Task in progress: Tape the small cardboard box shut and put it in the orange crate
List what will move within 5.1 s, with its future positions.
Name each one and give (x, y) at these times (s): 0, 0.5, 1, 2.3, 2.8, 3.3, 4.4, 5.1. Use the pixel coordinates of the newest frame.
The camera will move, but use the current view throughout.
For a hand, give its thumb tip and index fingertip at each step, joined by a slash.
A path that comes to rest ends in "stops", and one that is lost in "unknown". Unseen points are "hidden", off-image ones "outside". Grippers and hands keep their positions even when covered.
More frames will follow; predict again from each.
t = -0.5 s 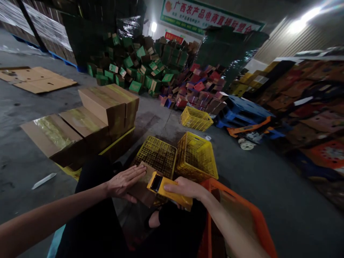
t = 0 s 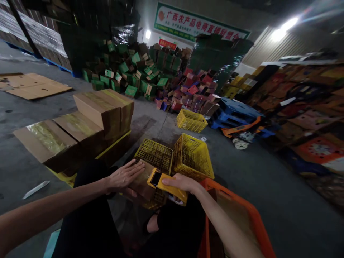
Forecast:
small cardboard box: (140, 181) (146, 181) (148, 179) (147, 181) (147, 180) (147, 178) (149, 174) (150, 175)
yellow tape dispenser: (167, 186) (170, 189) (176, 194) (176, 203) (173, 200) (171, 197) (175, 190) (178, 194)
left hand: (137, 195)/(147, 169) (145, 199)/(155, 175) (143, 196)/(154, 176) (143, 197)/(155, 178) (142, 200)/(157, 178) (147, 198)/(160, 178) (153, 189)/(163, 174) (152, 195)/(165, 177)
right hand: (163, 181)/(170, 191) (168, 182)/(171, 194) (173, 189)/(178, 200) (173, 198)/(177, 209) (171, 196)/(173, 205) (170, 192)/(172, 202) (174, 186)/(175, 197) (178, 190)/(179, 199)

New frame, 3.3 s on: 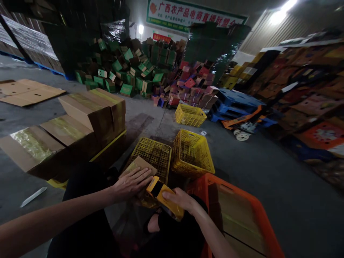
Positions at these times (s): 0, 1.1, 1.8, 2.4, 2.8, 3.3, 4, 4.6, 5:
small cardboard box: (140, 178) (141, 174) (143, 175) (143, 174) (142, 175) (141, 175) (142, 178) (137, 177) (145, 183)
yellow tape dispenser: (165, 197) (169, 189) (173, 193) (173, 193) (173, 194) (170, 194) (166, 195) (164, 195) (172, 188)
left hand: (140, 200)/(153, 177) (146, 189)/(156, 173) (145, 195)/(158, 176) (146, 192)/(158, 176) (145, 197)/(157, 176) (142, 196)/(157, 176) (148, 181)/(153, 164) (133, 164)/(135, 169) (134, 166)/(142, 175)
right hand: (163, 192)/(166, 201) (167, 185)/(170, 196) (171, 189)/(174, 198) stops

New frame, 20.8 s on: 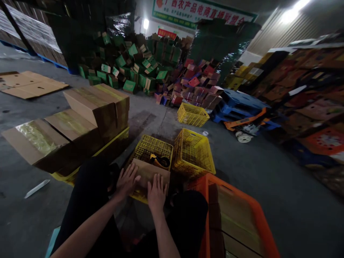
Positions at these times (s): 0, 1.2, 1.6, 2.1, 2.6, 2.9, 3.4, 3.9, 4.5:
left hand: (138, 177)/(139, 168) (149, 188)/(149, 174) (149, 188)/(149, 174) (140, 179)/(137, 166) (142, 180)/(139, 167) (148, 191)/(147, 176) (143, 190)/(146, 178) stops
right hand: (151, 183)/(156, 174) (145, 187)/(148, 175) (146, 187)/(149, 176) (159, 186)/(165, 178) (154, 188)/(162, 180) (154, 183)/(154, 176) (149, 189)/(142, 177) (149, 188)/(143, 174) (146, 186)/(141, 177)

